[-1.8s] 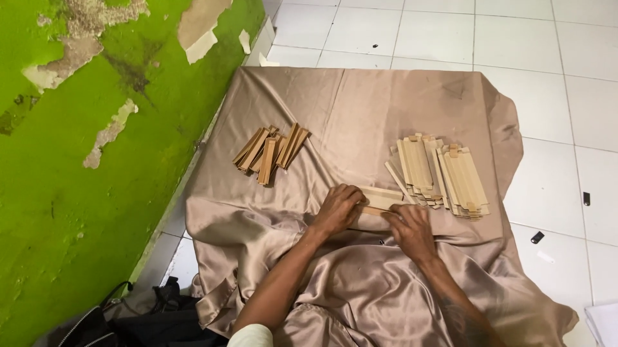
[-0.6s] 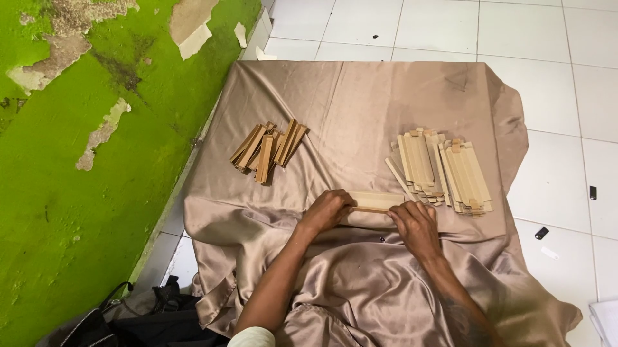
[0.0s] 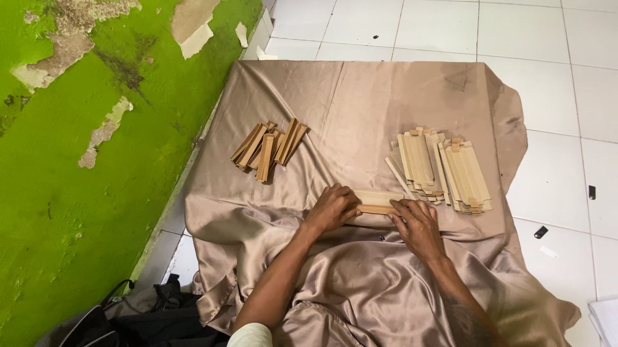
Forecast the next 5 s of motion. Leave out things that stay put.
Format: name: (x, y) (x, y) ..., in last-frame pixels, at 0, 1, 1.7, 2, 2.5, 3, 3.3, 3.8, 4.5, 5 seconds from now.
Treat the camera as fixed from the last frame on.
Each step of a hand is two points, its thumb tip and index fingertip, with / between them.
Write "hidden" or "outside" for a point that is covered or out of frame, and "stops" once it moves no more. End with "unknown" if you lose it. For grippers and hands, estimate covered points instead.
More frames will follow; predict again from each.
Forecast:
tan cardboard box blank: (374, 202) (376, 205) (372, 199) (372, 198) (372, 199) (373, 199) (373, 198) (375, 197) (371, 201) (369, 216)
left hand: (358, 213)/(357, 206) (370, 215)/(365, 211) (359, 213)/(356, 205) (358, 212)/(357, 203) (358, 212)/(357, 201) (359, 212)/(357, 200) (361, 212)/(360, 200) (358, 207)/(361, 204) (373, 205)/(353, 187) (359, 209)/(370, 197)
right hand: (391, 217)/(390, 206) (389, 218)/(388, 216) (395, 217)/(393, 213) (395, 217)/(394, 213) (394, 216)/(393, 213) (394, 216)/(393, 213) (394, 216)/(393, 212) (391, 219)/(394, 201) (373, 229)/(380, 224) (383, 226)/(379, 216)

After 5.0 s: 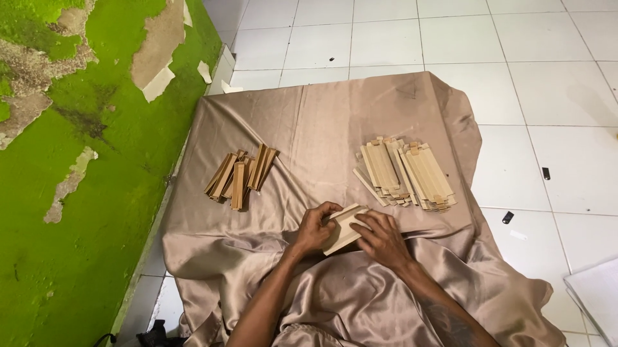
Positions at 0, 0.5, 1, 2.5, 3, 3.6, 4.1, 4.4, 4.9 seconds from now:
tan cardboard box blank: (344, 228) (342, 225) (350, 214) stops
left hand: (334, 223)/(342, 210) (327, 220)/(329, 220) (340, 232)/(336, 223) (325, 220)/(329, 216) (325, 219)/(329, 215) (325, 219)/(329, 215) (330, 219)/(332, 212) (334, 221)/(335, 218) (338, 223)/(334, 224)
right hand: (359, 236)/(353, 227) (361, 232)/(356, 225) (364, 229)/(364, 220) (372, 222)/(370, 220) (372, 222)/(370, 220) (372, 221)/(370, 219) (366, 227)/(357, 220) (359, 233)/(357, 221) (359, 235)/(357, 220)

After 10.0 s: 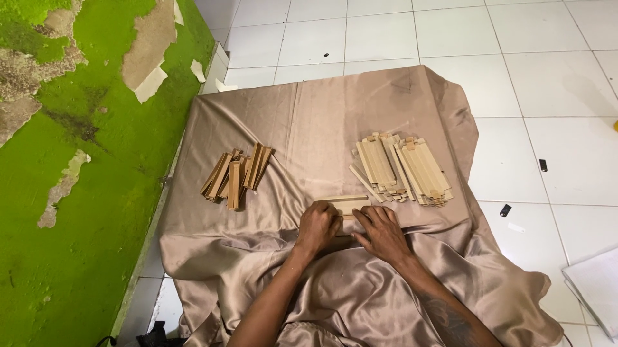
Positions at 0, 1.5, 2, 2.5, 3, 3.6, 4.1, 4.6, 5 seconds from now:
tan cardboard box blank: (343, 207) (343, 205) (345, 207) (342, 209) (345, 208) (332, 219) (347, 213) (343, 207) (345, 207)
left hand: (340, 220)/(335, 217) (338, 220)/(335, 214) (329, 215)/(335, 214) (318, 211)/(322, 208) (323, 216)/(322, 213) (321, 216)/(324, 200) (334, 221)/(335, 212) (332, 217)/(332, 217) (328, 216)/(328, 215)
right hand: (355, 234)/(354, 214) (357, 236)/(352, 214) (360, 226)/(359, 221) (360, 225)/(356, 223) (369, 218)/(365, 216) (339, 253)/(340, 235) (361, 226)/(359, 222) (365, 219)/(361, 214) (368, 216)/(365, 214)

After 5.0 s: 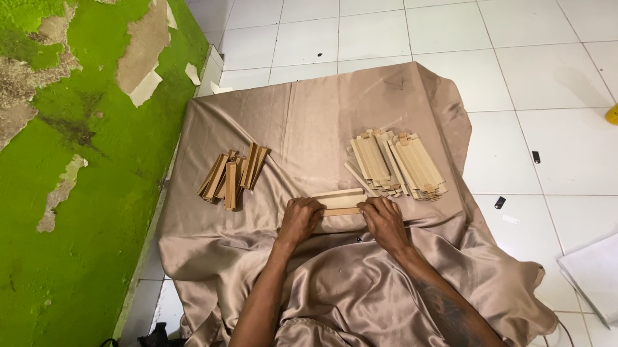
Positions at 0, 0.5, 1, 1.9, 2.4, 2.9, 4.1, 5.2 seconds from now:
left hand: (323, 212)/(324, 211) (328, 217)/(328, 219) (334, 219)/(333, 212) (325, 214)/(332, 216) (328, 219)/(329, 216) (323, 216)/(324, 215) (325, 219)/(325, 215) (324, 213)/(324, 212)
right hand: (363, 211)/(360, 209) (354, 226)/(348, 214) (356, 225)/(351, 210) (361, 215)/(356, 212) (363, 214)/(359, 214) (366, 214)/(357, 212) (362, 213)/(360, 212) (364, 217)/(355, 210)

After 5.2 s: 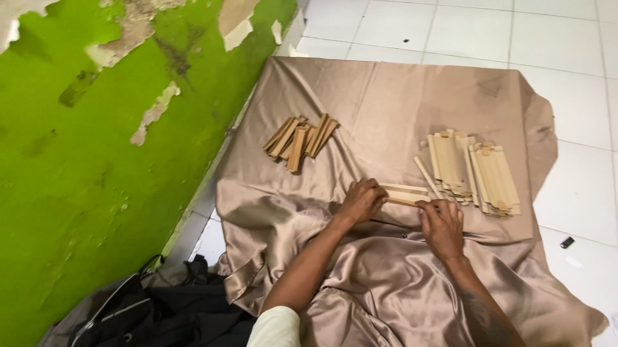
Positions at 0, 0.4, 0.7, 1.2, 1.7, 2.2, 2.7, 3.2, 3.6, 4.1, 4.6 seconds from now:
tan cardboard box blank: (402, 195) (398, 190) (389, 185) (382, 182) (386, 182) (381, 185) (393, 197) (400, 196) stops
left hand: (386, 200)/(385, 198) (382, 195)/(381, 195) (373, 188)/(379, 178) (378, 183)/(373, 182) (377, 185)/(376, 185) (374, 183)/(373, 185) (389, 199)/(385, 191) (391, 200)/(390, 189) (408, 207)/(410, 194) (404, 205)/(409, 193) (408, 206)/(405, 203)
right hand: (424, 215)/(417, 205) (419, 208)/(415, 203) (398, 194)/(400, 178) (390, 189)/(392, 187) (388, 188)/(392, 185) (385, 189)/(390, 190) (405, 208)/(406, 197) (422, 207)/(420, 198) (423, 207)/(423, 202) (419, 209)/(419, 205) (419, 206)/(421, 198)

